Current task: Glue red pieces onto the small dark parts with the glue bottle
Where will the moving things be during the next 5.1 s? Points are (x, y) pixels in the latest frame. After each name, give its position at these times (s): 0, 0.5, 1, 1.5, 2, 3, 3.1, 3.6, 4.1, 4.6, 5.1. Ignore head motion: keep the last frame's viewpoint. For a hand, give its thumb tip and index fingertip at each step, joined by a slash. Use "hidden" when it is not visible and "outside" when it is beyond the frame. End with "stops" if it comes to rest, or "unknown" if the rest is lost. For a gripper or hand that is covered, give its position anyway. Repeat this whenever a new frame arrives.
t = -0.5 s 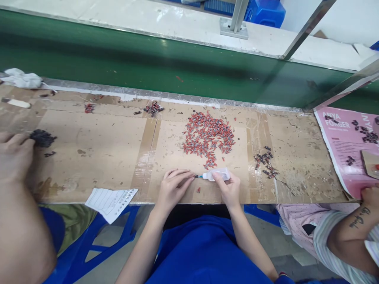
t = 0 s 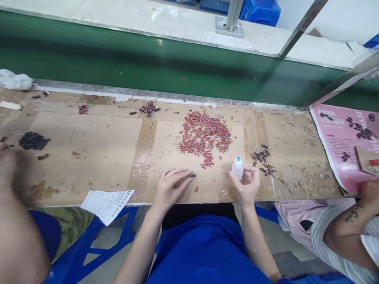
small dark plastic part: (192, 175) (192, 176) (192, 176) (194, 176) (199, 183) (202, 183) (203, 185) (205, 186) (204, 189) (272, 162) hidden
small dark plastic part: hidden hidden hidden hidden hidden hidden (63, 147) (63, 147) (63, 147) (63, 147) (84, 140)
tiny red piece: (196, 189) (196, 191) (195, 192) (203, 177) (202, 182) (203, 182) (204, 184) (205, 185) (206, 187) (273, 162) hidden
left hand: (190, 178)/(192, 174) (193, 190)/(199, 191) (193, 190)/(191, 193) (192, 177)/(196, 176) (199, 185)/(202, 181) (203, 185)/(204, 183) (204, 186)/(205, 183) (205, 189)/(207, 186) (205, 191)/(208, 189) (95, 150)/(94, 137) (82, 144)/(86, 144)
right hand: (229, 172)/(242, 170) (229, 188)/(241, 182) (199, 194)/(192, 195) (207, 179)/(202, 178) (206, 183)/(202, 182) (207, 184)/(202, 182) (207, 185)/(203, 182) (209, 189)/(207, 181) (210, 192)/(206, 187) (276, 162)/(274, 159) (246, 176)/(253, 161)

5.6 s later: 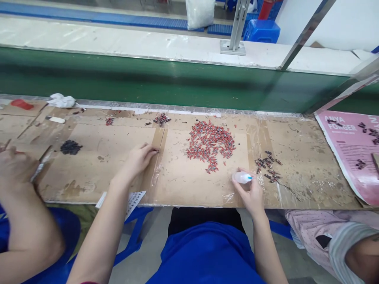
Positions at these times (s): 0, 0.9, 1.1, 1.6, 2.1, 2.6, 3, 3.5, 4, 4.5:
small glue bottle with blue nozzle: (242, 177) (247, 178) (248, 183) (226, 184) (224, 185) (224, 184) (224, 185) (225, 185) (241, 174) (236, 173)
small dark plastic part: (156, 151) (189, 174) (197, 180) (204, 188) stops
left hand: (156, 151)/(158, 153) (196, 177)/(203, 178) (194, 178)/(198, 181) (201, 189)/(204, 189) (201, 189)/(204, 189) (201, 190)/(204, 189) (201, 189)/(204, 189) (201, 190)/(203, 189) (203, 190)/(204, 187) (204, 169)/(206, 172)
right hand: (233, 180)/(239, 173) (245, 183)/(244, 175) (248, 181)/(241, 177) (222, 182)/(223, 185) (221, 184)/(222, 188) (222, 183)/(222, 187) (220, 184)/(220, 188) (222, 183)/(222, 187) (234, 179)/(244, 177) (233, 184)/(254, 175)

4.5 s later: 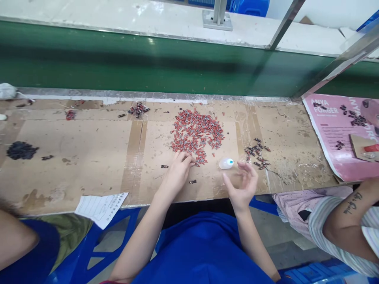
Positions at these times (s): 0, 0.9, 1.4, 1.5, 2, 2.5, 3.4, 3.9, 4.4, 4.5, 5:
small glue bottle with blue nozzle: (226, 163) (226, 163) (226, 163) (226, 163) (226, 163) (226, 163) (226, 163) (231, 164) (215, 171) (214, 171) (210, 172)
small dark plastic part: (165, 166) (165, 166) (165, 166) (165, 166) (165, 166) (165, 166) hidden hidden (190, 177) stops
left hand: (193, 161)/(196, 164) (191, 180)/(194, 180) (194, 184)/(196, 183) (194, 185)/(196, 184) (196, 186)/(197, 184) (200, 187)/(201, 188) (161, 172)/(177, 164) (186, 177)/(186, 176) (188, 179)/(189, 176) stops
right hand: (224, 174)/(244, 163) (202, 180)/(198, 177) (201, 183)/(196, 182) (201, 185)/(196, 183) (200, 185)/(195, 182) (200, 188)/(199, 181) (249, 167)/(258, 155) (223, 169)/(228, 164) (215, 169)/(214, 170) (211, 170)/(212, 172) (207, 171)/(208, 174)

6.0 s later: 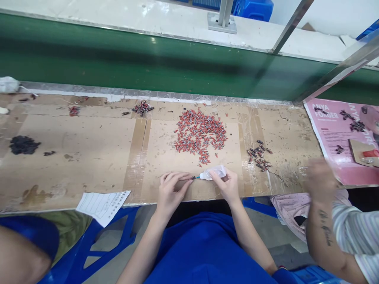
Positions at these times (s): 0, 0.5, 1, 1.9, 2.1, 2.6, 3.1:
small glue bottle with blue nozzle: (213, 173) (229, 167) stops
tiny red piece: hidden hidden hidden (206, 177) (199, 178) (198, 180) (199, 182)
left hand: (191, 179)/(190, 176) (192, 179)/(191, 176) (198, 165)/(201, 167) (189, 180)/(189, 172) (191, 179)/(193, 177) (194, 183)/(197, 180) (198, 185)/(198, 183)
right hand: (210, 172)/(210, 176) (224, 169)/(227, 164) (222, 173)/(241, 162) (208, 175)/(204, 176) (202, 178)/(198, 174) (200, 180)/(197, 180) (200, 184)/(198, 183)

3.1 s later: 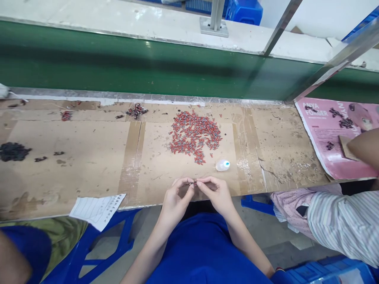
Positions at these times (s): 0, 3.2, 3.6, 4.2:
small glue bottle with blue nozzle: (223, 165) (218, 171) (233, 172) (226, 172)
small dark plastic part: (193, 183) (259, 161) stops
small dark plastic part: (59, 153) hidden (194, 178) hidden
tiny red piece: (195, 182) (259, 161) stops
right hand: (196, 184)/(194, 183) (208, 177)/(216, 164) (229, 180)/(227, 165) (225, 172)/(222, 165)

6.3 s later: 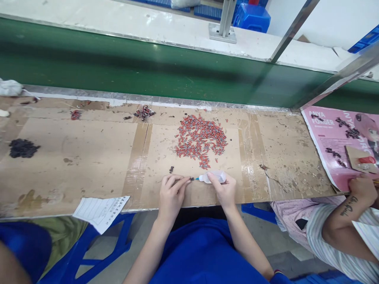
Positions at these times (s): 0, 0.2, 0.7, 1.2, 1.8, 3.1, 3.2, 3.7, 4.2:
small glue bottle with blue nozzle: (213, 177) (213, 178) (212, 177) (237, 166) (238, 172) stops
small dark plastic part: (191, 179) (191, 179) (191, 179) (191, 178) hidden (196, 180) (196, 180) (197, 184) (200, 186)
left hand: (188, 180)/(191, 178) (188, 180)/(191, 178) (188, 180)/(191, 178) (190, 178)/(192, 174) (215, 156)/(215, 160) (193, 182)/(195, 180) (194, 183)/(196, 181) (196, 186)/(199, 185) (200, 187)/(201, 185)
right hand: (208, 174)/(208, 179) (208, 174)/(208, 178) (207, 173)/(207, 177) (229, 170)/(240, 166) (231, 181)/(252, 175) (198, 181)/(198, 181) (199, 181)/(199, 181) (199, 184)/(198, 184) (203, 187)/(200, 185)

